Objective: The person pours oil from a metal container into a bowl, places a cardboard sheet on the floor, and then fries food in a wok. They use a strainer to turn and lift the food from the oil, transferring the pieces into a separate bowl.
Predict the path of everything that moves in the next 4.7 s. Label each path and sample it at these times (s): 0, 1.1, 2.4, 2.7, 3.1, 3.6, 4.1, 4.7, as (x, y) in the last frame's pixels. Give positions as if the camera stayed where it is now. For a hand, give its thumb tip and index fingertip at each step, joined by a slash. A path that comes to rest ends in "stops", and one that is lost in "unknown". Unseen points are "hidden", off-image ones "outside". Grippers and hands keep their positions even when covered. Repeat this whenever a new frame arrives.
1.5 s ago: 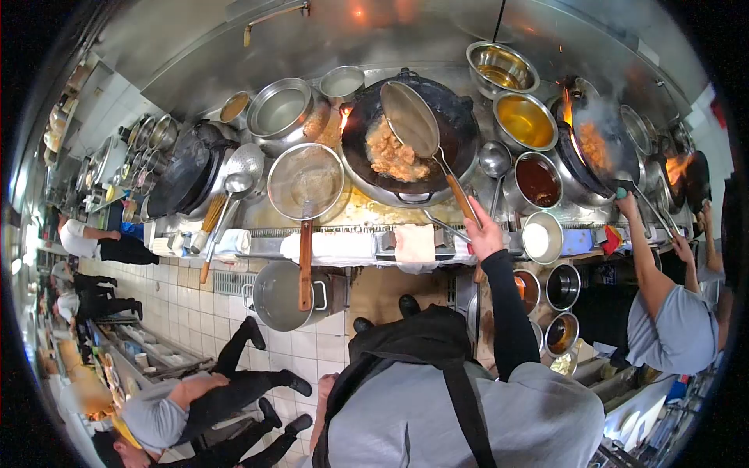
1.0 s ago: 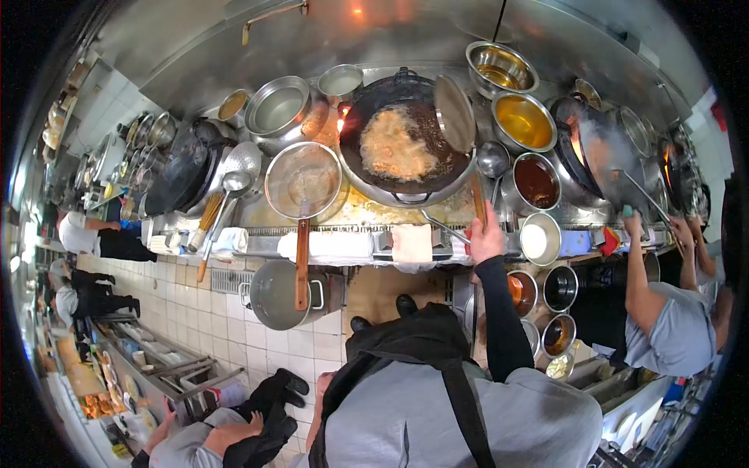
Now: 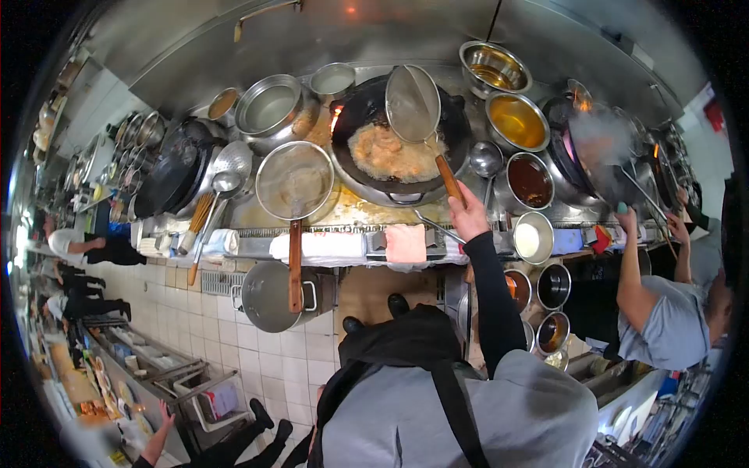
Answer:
small wooden-handled mesh strainer: (412, 104) (370, 87) (405, 114) (413, 104) (436, 146) (406, 133) (411, 110) (431, 120)
fried food pieces: (393, 153) (396, 149) (388, 155) (385, 153) (384, 150) (373, 153) (387, 152) (386, 149)
right hand: (451, 199)/(455, 184) (420, 186)/(427, 161) (452, 212)/(456, 192) (456, 205)/(464, 184) (450, 227)/(449, 216) (464, 225)/(464, 203) (457, 212)/(461, 191) (454, 191)/(452, 185)

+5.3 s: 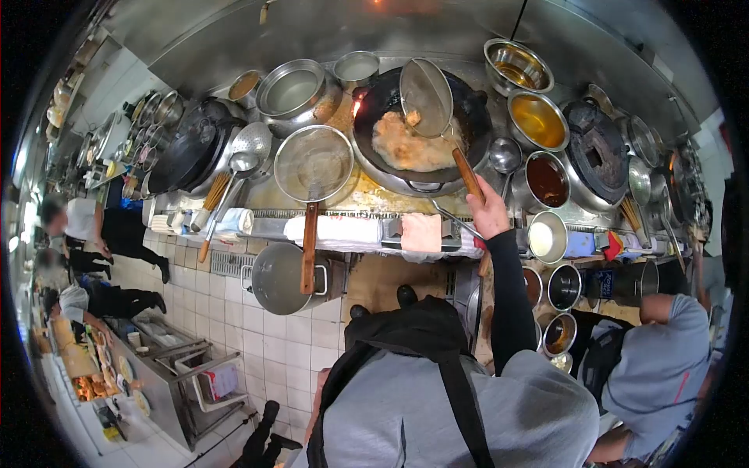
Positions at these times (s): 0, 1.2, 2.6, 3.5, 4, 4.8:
small wooden-handled mesh strainer: (426, 98) (468, 132) (470, 100) (464, 100) (453, 96) (298, 109)
fried food pieces: (412, 144) (426, 134) (414, 134) stops
left hand: (338, 370)/(337, 367) (339, 366)/(338, 364) (334, 365)/(334, 365) (333, 361)/(332, 360) (330, 366)/(333, 368) (301, 352)/(303, 357)
right hand: (471, 197)/(477, 177) (478, 216)/(479, 206) (485, 198)/(494, 180) (489, 198)/(500, 179) (475, 181)/(479, 168) (329, 198)/(338, 179)

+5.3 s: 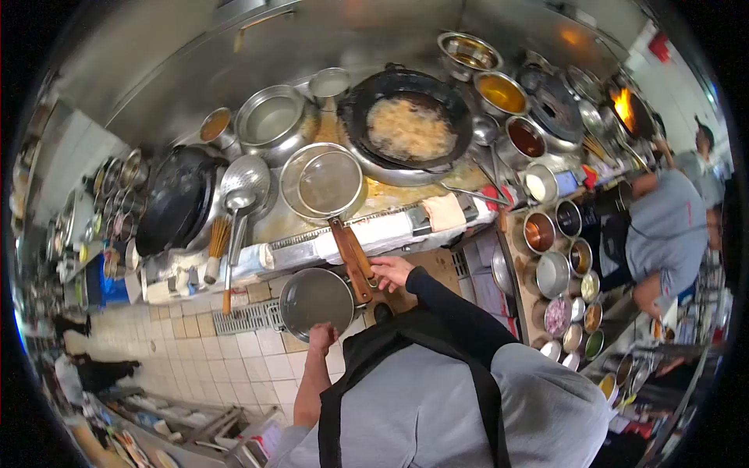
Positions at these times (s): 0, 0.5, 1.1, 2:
small wooden-handled mesh strainer: (330, 183) (328, 182) (337, 181) (349, 183)
left hand: (329, 321)/(333, 327) (342, 259)/(368, 264) (331, 265)/(353, 270) (355, 255)/(337, 257)
right hand: (374, 268)/(373, 263) (469, 351)/(474, 351) (472, 325)/(468, 326) (482, 340)/(481, 342)

